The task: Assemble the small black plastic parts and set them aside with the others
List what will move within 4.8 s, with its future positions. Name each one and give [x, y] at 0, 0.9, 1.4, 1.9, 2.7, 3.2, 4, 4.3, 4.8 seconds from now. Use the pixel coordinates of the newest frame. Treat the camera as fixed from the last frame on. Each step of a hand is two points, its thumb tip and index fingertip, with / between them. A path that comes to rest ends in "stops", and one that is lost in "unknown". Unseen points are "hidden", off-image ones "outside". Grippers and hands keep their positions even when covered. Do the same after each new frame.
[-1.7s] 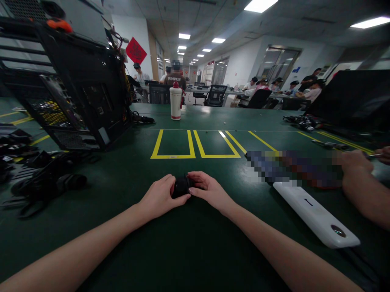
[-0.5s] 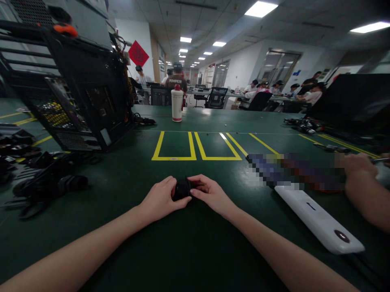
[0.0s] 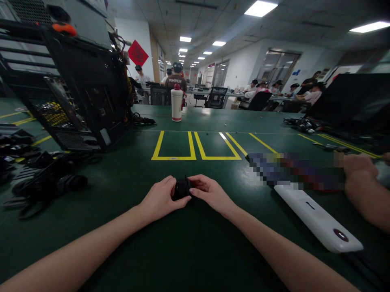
left hand: [189, 198]/[177, 196] [189, 199]/[177, 196] [189, 199]/[177, 196] [183, 187]/[177, 196] [184, 198]/[181, 186] [184, 197]/[182, 187] [188, 201]/[183, 184] [186, 199]/[183, 182] [185, 201]/[185, 178]

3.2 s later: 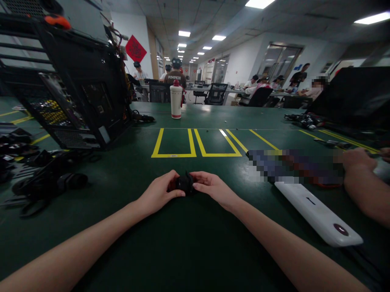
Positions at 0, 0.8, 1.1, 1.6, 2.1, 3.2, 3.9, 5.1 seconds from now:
left hand: [184, 193]/[182, 184] [188, 198]/[183, 181] [186, 195]/[183, 179] [185, 198]/[185, 175] [191, 196]/[186, 170] [190, 197]/[184, 167] [190, 196]/[183, 167] [190, 197]/[180, 193]

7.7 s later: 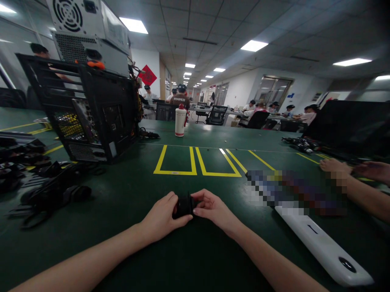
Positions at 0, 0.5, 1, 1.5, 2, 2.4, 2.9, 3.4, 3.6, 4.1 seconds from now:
right hand: [195, 211]/[192, 198] [194, 210]/[192, 196] [194, 211]/[191, 197] [194, 209]/[191, 196] [194, 208]/[191, 196] [195, 209]/[192, 197] [193, 210]/[191, 196] [194, 210]/[191, 196] [195, 202]/[191, 198] [195, 204]/[190, 197]

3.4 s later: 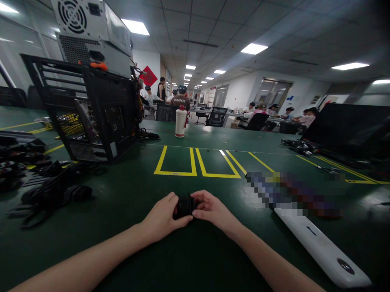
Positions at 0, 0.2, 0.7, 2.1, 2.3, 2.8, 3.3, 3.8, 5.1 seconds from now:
right hand: [195, 211]/[192, 196] [196, 203]/[191, 199] [196, 205]/[191, 198] [197, 203]/[192, 197] [196, 207]/[192, 198] [196, 210]/[193, 199] [196, 210]/[193, 199] [196, 207]/[193, 198] [197, 201]/[193, 195]

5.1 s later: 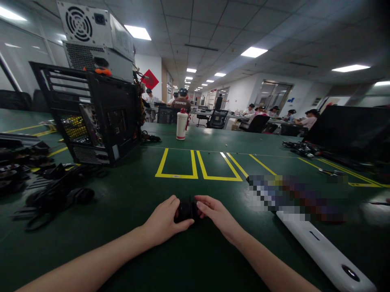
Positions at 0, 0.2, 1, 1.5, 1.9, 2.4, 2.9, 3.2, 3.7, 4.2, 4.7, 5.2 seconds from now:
right hand: [199, 204]/[194, 198] [198, 212]/[194, 202] [199, 210]/[194, 199] [198, 217]/[195, 200] [198, 214]/[195, 201] [198, 219]/[195, 201] [199, 209]/[195, 198] [199, 215]/[196, 200] [198, 220]/[197, 201] [199, 212]/[197, 201] [196, 219]/[194, 202] [196, 220]/[194, 202]

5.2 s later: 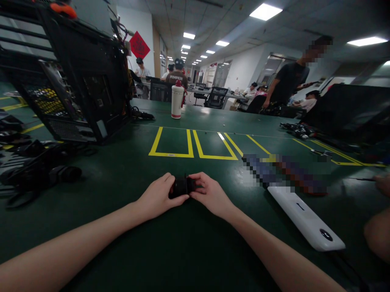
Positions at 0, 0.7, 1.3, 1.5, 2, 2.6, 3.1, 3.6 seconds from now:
small black plastic part assembly: [181, 186] [181, 187] [181, 188] [182, 188] [182, 188] [182, 187] [184, 190] [189, 193]
right hand: [191, 195]/[189, 179] [192, 195]/[190, 182] [193, 192]/[191, 180] [192, 194]/[190, 176] [194, 196]/[188, 176] [194, 196]/[190, 176] [195, 197]/[188, 180] [196, 201]/[193, 189]

